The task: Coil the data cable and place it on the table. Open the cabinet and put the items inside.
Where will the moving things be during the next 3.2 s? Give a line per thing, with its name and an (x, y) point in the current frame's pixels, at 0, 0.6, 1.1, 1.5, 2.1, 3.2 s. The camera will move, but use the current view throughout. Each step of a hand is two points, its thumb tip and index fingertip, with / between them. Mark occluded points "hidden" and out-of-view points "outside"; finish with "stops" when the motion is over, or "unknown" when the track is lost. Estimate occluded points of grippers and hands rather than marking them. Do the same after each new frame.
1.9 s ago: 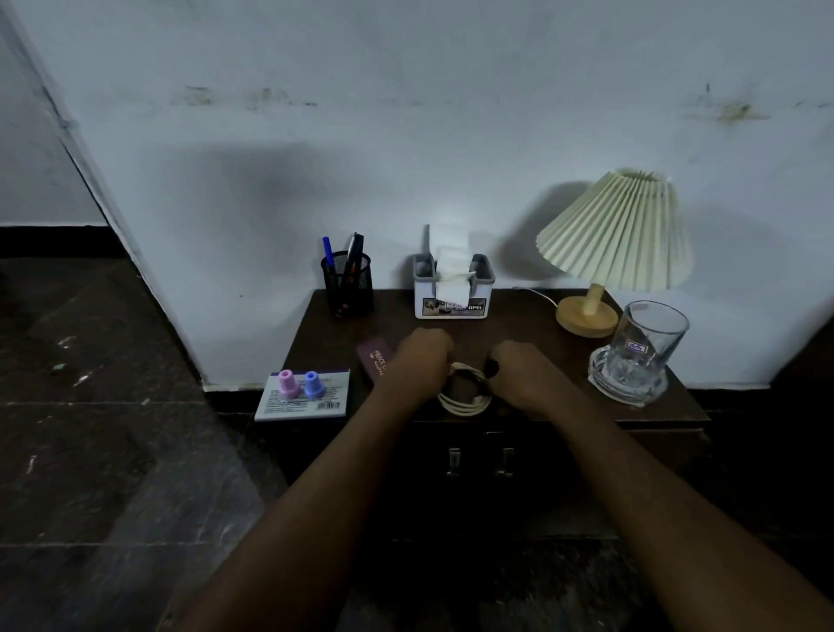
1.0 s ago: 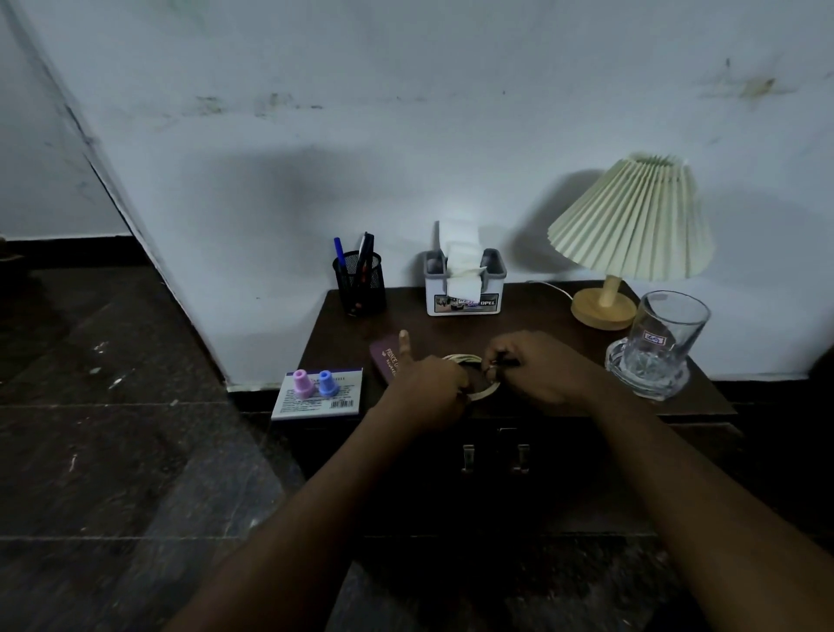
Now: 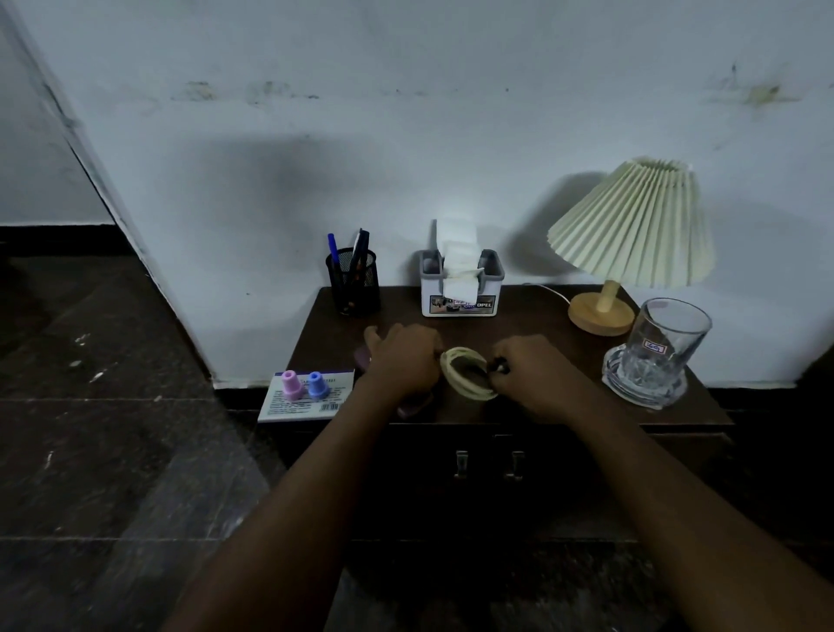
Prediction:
coiled pale yellow data cable: (468, 373) (481, 342) (464, 359) (463, 374) (483, 379) (487, 398)
white light bulb: hidden (543, 369) (537, 363) (532, 359) (525, 353) (531, 379)
dark wooden cabinet door: (394, 480) (394, 480) (394, 480) (394, 480) (394, 480) (370, 561)
left hand: (436, 358)/(440, 362) (417, 332)/(423, 329) (437, 341)/(434, 347) (430, 351)/(428, 360) (459, 365)/(474, 355) (474, 524)/(480, 479)
right hand: (495, 377)/(493, 378) (532, 332)/(519, 331) (497, 369)/(487, 364) (485, 366)/(495, 375) (515, 350)/(536, 361) (450, 535)/(438, 531)

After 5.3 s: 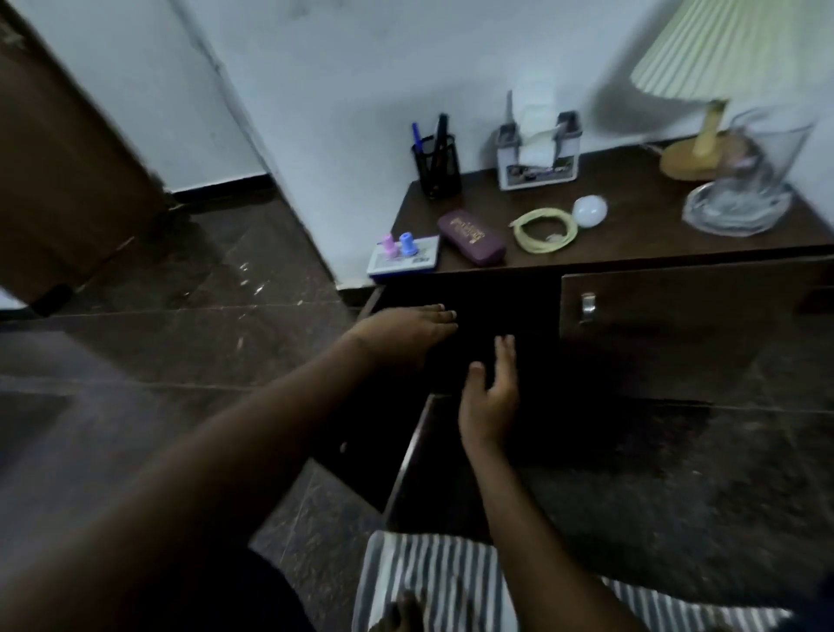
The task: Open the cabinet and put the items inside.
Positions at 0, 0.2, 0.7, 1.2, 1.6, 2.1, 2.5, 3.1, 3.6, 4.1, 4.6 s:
clear drinking glass: (755, 166) (755, 166) (755, 166) (755, 166) (755, 166) (755, 166) (755, 166) (755, 166) (740, 169) (582, 279) (536, 346)
round glass coaster: (735, 214) (735, 214) (735, 214) (735, 214) (735, 214) (735, 214) (735, 214) (735, 214) (715, 219) (569, 317) (454, 322)
dark wooden cabinet door: (678, 332) (668, 334) (684, 354) (816, 408) outside outside outside stops
left hand: (425, 341)/(452, 315) (532, 326)/(537, 301) (602, 313)/(599, 349) (829, 424)/(803, 353) outside (832, 407)/outside (586, 319)/(566, 263) (706, 306)/(672, 225) (749, 217)/(701, 189) (604, 331)/(542, 297) (478, 326)/(433, 320)
right hand: (468, 368)/(489, 346) (555, 332)/(590, 314) (569, 364)/(614, 363) (803, 450)/outside outside outside (593, 268)/(591, 230) (693, 190)/(766, 124) (695, 186)/(737, 156) (559, 298)/(573, 253) (529, 342)/(524, 333)

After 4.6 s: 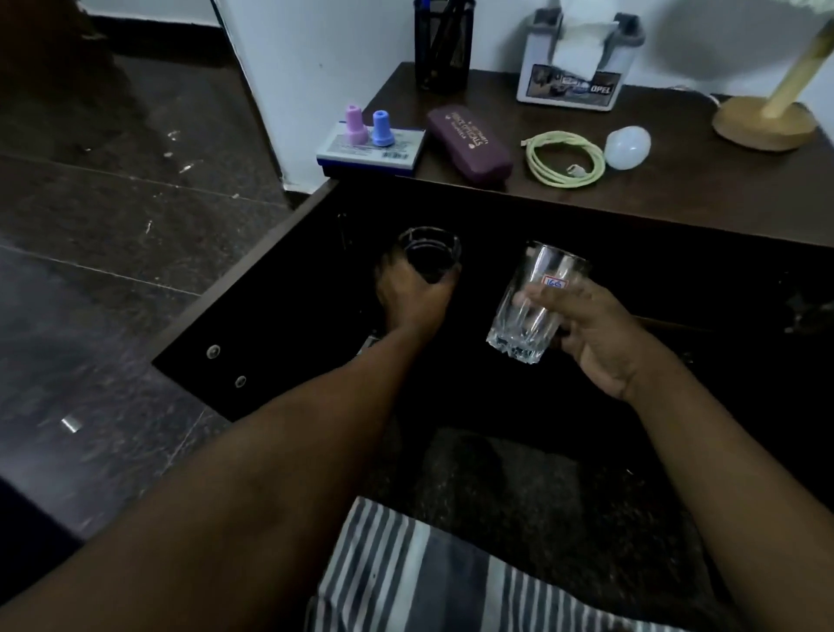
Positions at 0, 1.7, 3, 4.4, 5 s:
clear drinking glass: (536, 302) hidden hidden (426, 217) (426, 217)
round glass coaster: (429, 251) hidden hidden (424, 225) (424, 225)
flat white and blue stamp pad box: (371, 150) (371, 150) (371, 150) (489, 246) (485, 243)
small pink stamp: (354, 125) (354, 125) hidden hidden (452, 265)
small blue stamp: (382, 128) (382, 128) (444, 123) hidden (543, 263)
left hand: (458, 263)/(402, 244) (430, 259)/(414, 252) (279, 60)/(285, 91) (479, 266)/(474, 275) (457, 261)/(459, 257)
right hand: (529, 295)/(521, 282) (438, 222)/(444, 222) (426, 109)/(426, 95) (517, 250)/(518, 244) (560, 249)/(546, 242)

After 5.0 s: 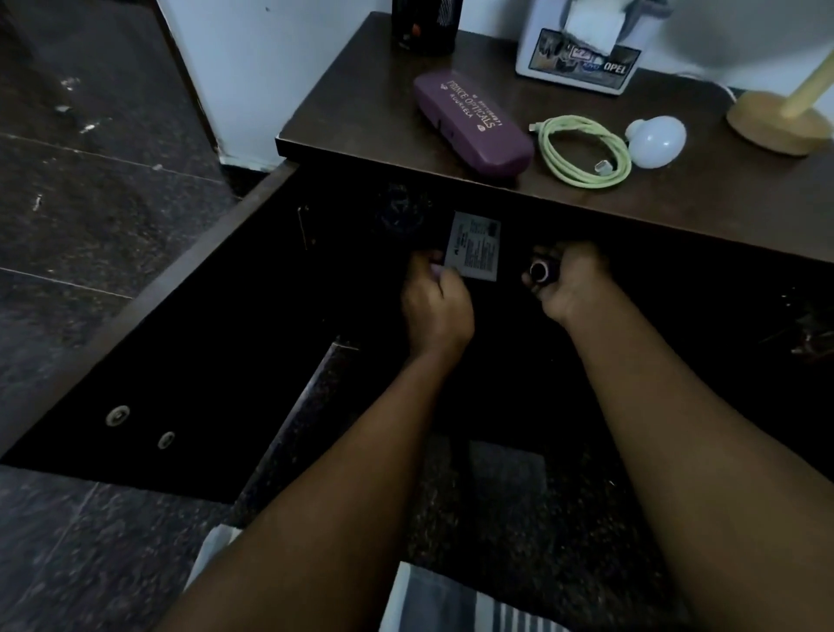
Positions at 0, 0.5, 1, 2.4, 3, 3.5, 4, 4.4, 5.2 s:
coiled pale yellow data cable: (584, 151) (584, 151) (584, 151) (597, 299) (592, 286) (587, 266) stops
small pink stamp: (438, 271) (475, 268) (526, 261) stops
small blue stamp: (541, 270) (523, 240) stops
maroon glasses case: (473, 122) (473, 122) (473, 122) (473, 122) (473, 122) (473, 122) (473, 122) (481, 136) (653, 298)
left hand: (446, 267)/(445, 261) (475, 264)/(476, 259) (526, 259)/(515, 236) (519, 292)/(545, 301) (560, 299)/(578, 302) (562, 289)/(578, 277) (506, 224)/(534, 206) (451, 214)/(472, 202) (620, 346)/(638, 294)
right hand: (555, 252)/(541, 244) (525, 249)/(534, 238) (561, 260)/(556, 249) (603, 350)/(592, 332) (586, 305)/(583, 287) (576, 286)/(564, 278) (605, 213)/(591, 210) (491, 162)/(521, 133) (654, 311)/(680, 295)

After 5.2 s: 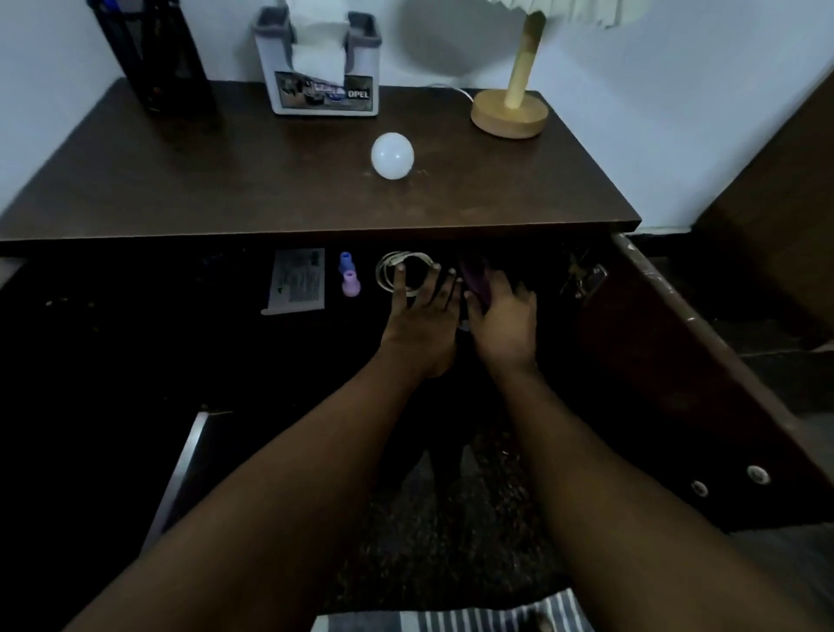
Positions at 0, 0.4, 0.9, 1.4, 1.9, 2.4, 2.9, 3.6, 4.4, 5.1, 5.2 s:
white light bulb: (392, 155) (392, 155) (392, 155) (501, 289) (515, 258) stops
dark wooden cabinet door: (59, 437) (59, 437) (59, 437) (59, 437) (59, 437) (59, 437) (59, 437) (153, 449) (224, 344) stops
left hand: (456, 332)/(458, 280) (458, 329)/(448, 271) (414, 292)/(400, 280) (399, 341)/(393, 322) (475, 330)/(480, 284) (475, 315)/(478, 269) (223, 405)/(214, 372) (90, 400)/(97, 441) (296, 353)/(293, 250) (325, 343)/(306, 246) (360, 357)/(360, 258)
right hand: (470, 293)/(491, 272) (470, 300)/(479, 261) (433, 206)/(445, 172) (474, 294)/(518, 274) (507, 259)/(508, 253) (526, 280)/(534, 272) (279, 387)/(276, 362) (153, 492)/(148, 451) (335, 307)/(327, 293) (365, 295)/(361, 297) (427, 280)/(414, 282)

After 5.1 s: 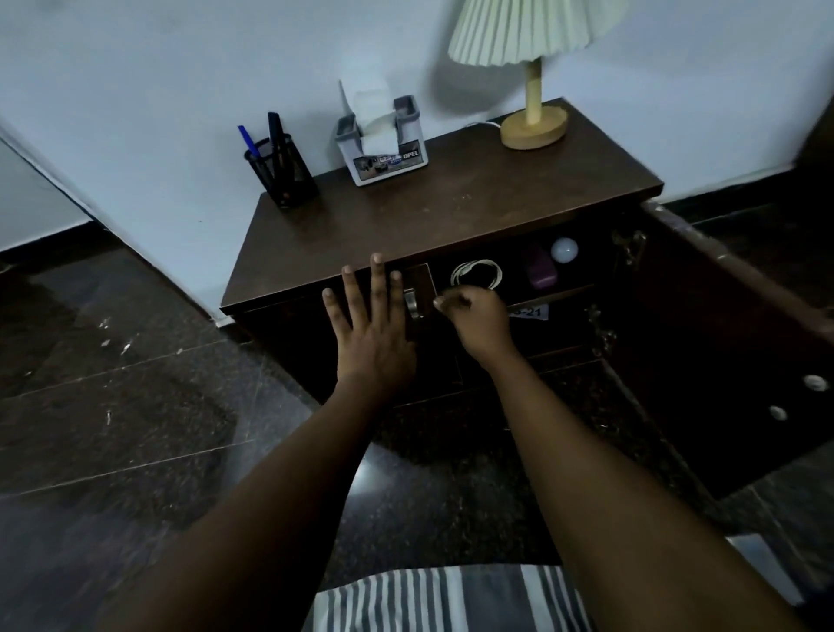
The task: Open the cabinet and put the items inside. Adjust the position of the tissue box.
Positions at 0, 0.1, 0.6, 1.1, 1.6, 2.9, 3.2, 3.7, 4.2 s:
dark wooden cabinet door: (717, 345) (717, 345) (729, 361) (581, 348) (558, 304) (564, 289) (553, 300) stops
left hand: (416, 339)/(392, 273) (442, 345)/(428, 273) (673, 317)/(663, 251) (561, 326)/(562, 328) (475, 312)/(466, 256) (458, 313)/(459, 254) (437, 314)/(403, 230) (353, 216)/(294, 146) (360, 160)/(335, 132)
right hand: (440, 300)/(437, 303) (481, 279)/(472, 283) (743, 270)/(759, 266) (576, 283)/(565, 290) (516, 313)/(519, 248) (483, 306)/(492, 252) (469, 273)/(478, 200) (386, 196)/(386, 111) (398, 139)/(416, 88)

